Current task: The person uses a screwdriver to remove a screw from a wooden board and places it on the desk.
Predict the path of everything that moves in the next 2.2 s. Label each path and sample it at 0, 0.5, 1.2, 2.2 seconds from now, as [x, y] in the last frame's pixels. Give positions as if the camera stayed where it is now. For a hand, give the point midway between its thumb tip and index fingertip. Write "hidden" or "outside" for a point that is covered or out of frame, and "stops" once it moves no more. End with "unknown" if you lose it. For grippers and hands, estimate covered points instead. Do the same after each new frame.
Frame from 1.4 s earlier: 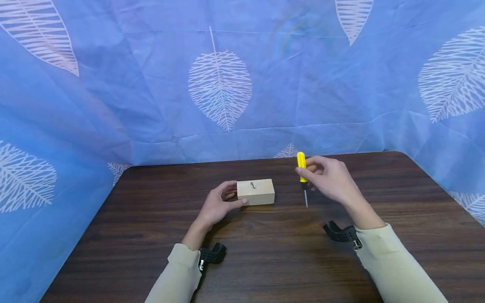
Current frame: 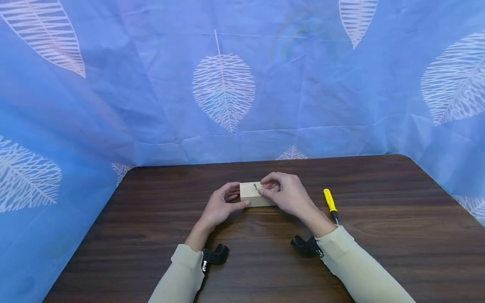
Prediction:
small dark metal screw: [255, 187] [255, 185] [290, 176] [296, 207]
right hand: [267, 188] [260, 188] [294, 181] [304, 207]

